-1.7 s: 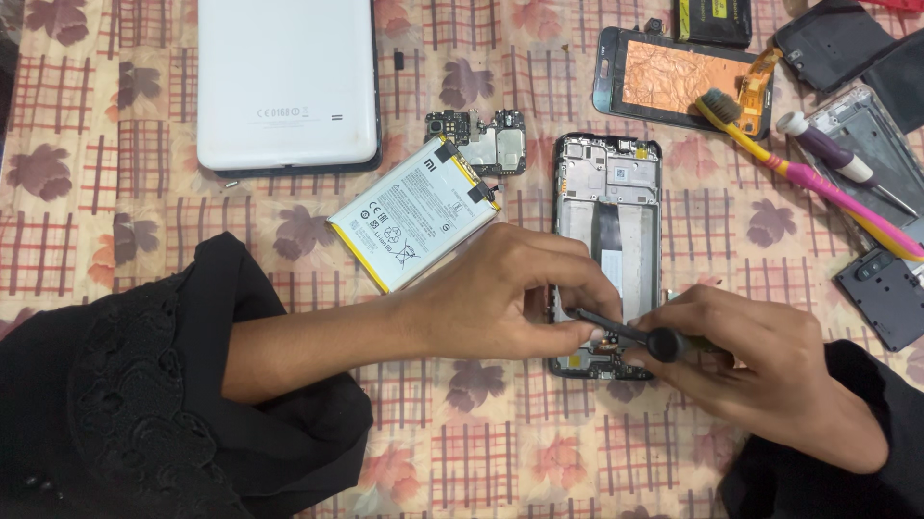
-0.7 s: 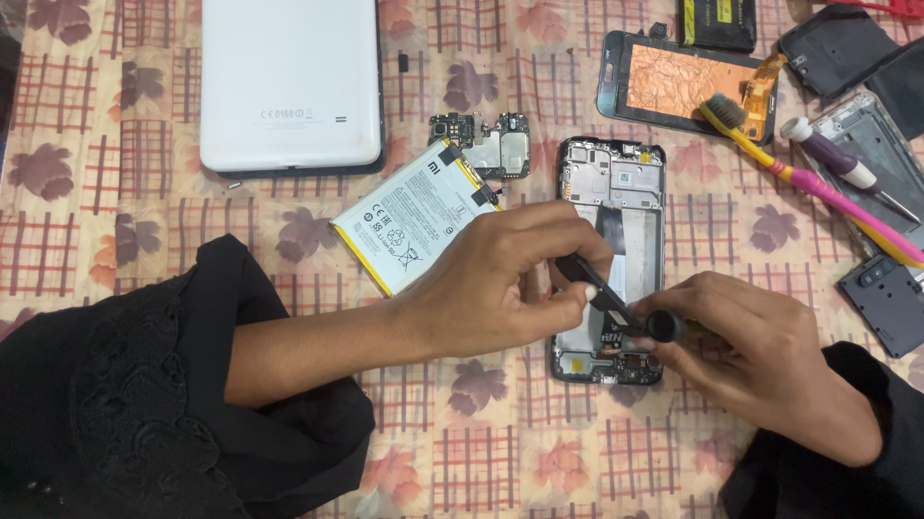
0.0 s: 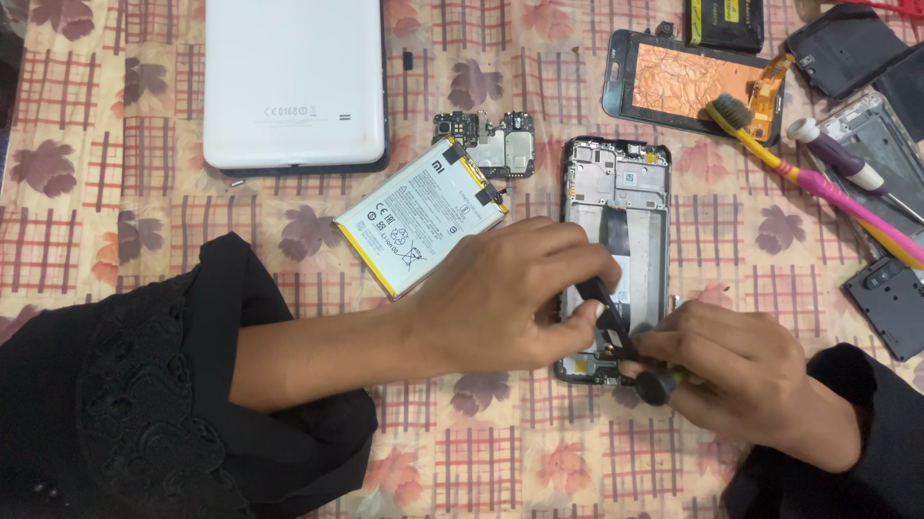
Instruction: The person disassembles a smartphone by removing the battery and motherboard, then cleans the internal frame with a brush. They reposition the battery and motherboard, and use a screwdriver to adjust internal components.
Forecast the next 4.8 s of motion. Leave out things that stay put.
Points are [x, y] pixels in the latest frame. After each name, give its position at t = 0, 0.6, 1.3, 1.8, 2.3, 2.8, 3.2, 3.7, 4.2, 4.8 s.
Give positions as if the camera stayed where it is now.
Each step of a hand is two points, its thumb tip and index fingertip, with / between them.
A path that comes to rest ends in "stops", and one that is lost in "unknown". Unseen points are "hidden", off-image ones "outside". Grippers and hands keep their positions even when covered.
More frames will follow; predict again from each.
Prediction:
black plastic speaker cover: [608, 317] [624, 357] [618, 344] hidden hidden hidden [623, 349] hidden hidden [626, 345]
green and black screwdriver: [673, 379] [698, 410] [707, 400] [698, 398] [694, 377] [691, 392] [668, 377] [673, 400] [663, 410] [668, 381]
left hand: [587, 309]/[597, 284] [607, 317]/[601, 308] [622, 358]/[617, 347] [646, 390]/[599, 368] [625, 344]/[601, 344] [636, 344]/[610, 336] [606, 327]/[621, 298] [629, 341]/[653, 308] [627, 333]/[644, 306] [586, 330]/[599, 307]
right hand: [633, 367]/[643, 339] [636, 387]/[656, 372] [648, 389]/[659, 378] [651, 394]/[662, 374] [660, 379]/[666, 359] [636, 382]/[671, 377] [621, 376]/[643, 364] [621, 383]/[659, 382] [619, 389]/[653, 387] [631, 375]/[668, 353]

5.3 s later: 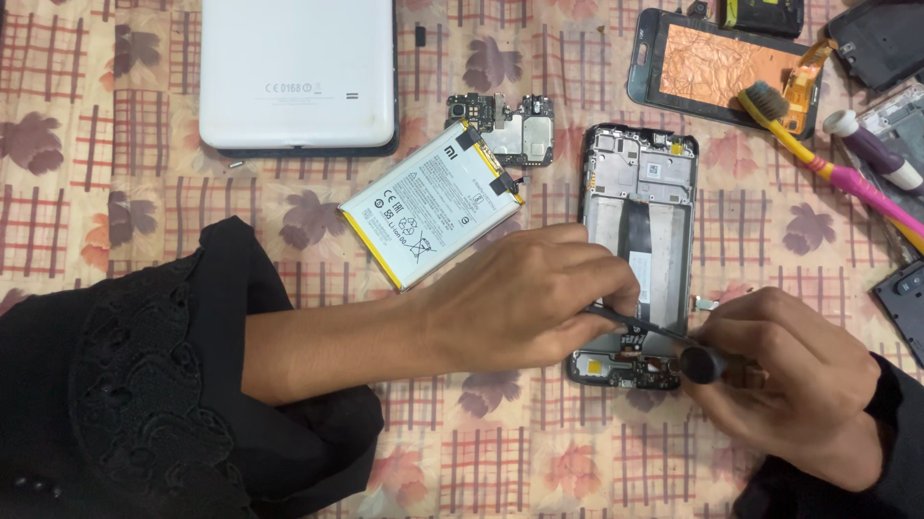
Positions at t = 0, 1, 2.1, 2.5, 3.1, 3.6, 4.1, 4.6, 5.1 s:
black plastic speaker cover: [638, 324] [657, 389] [647, 422] [640, 427] [634, 427] [634, 423] [634, 428] [633, 435] [637, 424]
green and black screwdriver: [719, 366] [738, 442] [722, 463] [707, 473] [691, 493] stops
left hand: [603, 327]/[613, 306] [612, 339]/[582, 338] [620, 370]/[584, 364] [644, 369]/[621, 355] [634, 362]/[609, 353] [628, 362]/[597, 354] [620, 365]/[594, 359] [631, 377]/[599, 365] [640, 360]/[615, 344]
right hand: [678, 341]/[712, 331] [647, 403]/[669, 375] [664, 430]/[655, 399] [658, 440]/[650, 403] [665, 423]/[642, 402] [667, 425]/[650, 399] [668, 428]/[649, 402] [674, 421]/[646, 413] [652, 416]/[650, 404]

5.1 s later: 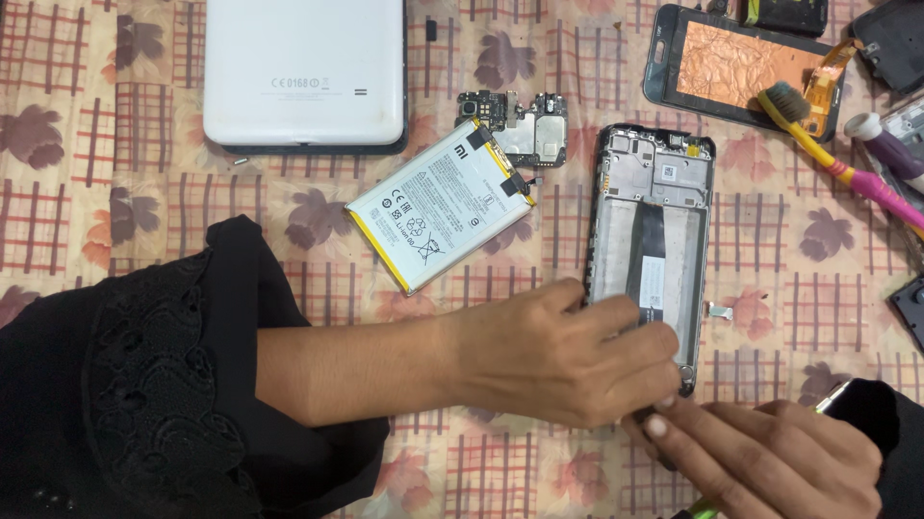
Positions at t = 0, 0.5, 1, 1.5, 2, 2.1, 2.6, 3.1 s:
black plastic speaker cover: [650, 435] [663, 387] [666, 383] [671, 294] [644, 284] [643, 284] [649, 261] [646, 271]
green and black screwdriver: [706, 510] [738, 481] [740, 478] [773, 384] [745, 381] [738, 394] [680, 426] [675, 440]
left hand: [655, 371]/[629, 353] [566, 319]/[586, 269] [563, 330]/[592, 271] [642, 302]/[637, 276] [620, 274]/[639, 235] [617, 271]/[635, 232] [609, 251]/[608, 210] [607, 259]/[608, 218]
right hand: [664, 426]/[662, 414] [697, 429]/[692, 398] [695, 411]/[701, 391] [695, 357]/[753, 285] [686, 402]/[698, 305] [675, 392]/[686, 301] [656, 423]/[639, 377] [644, 406]/[647, 385]

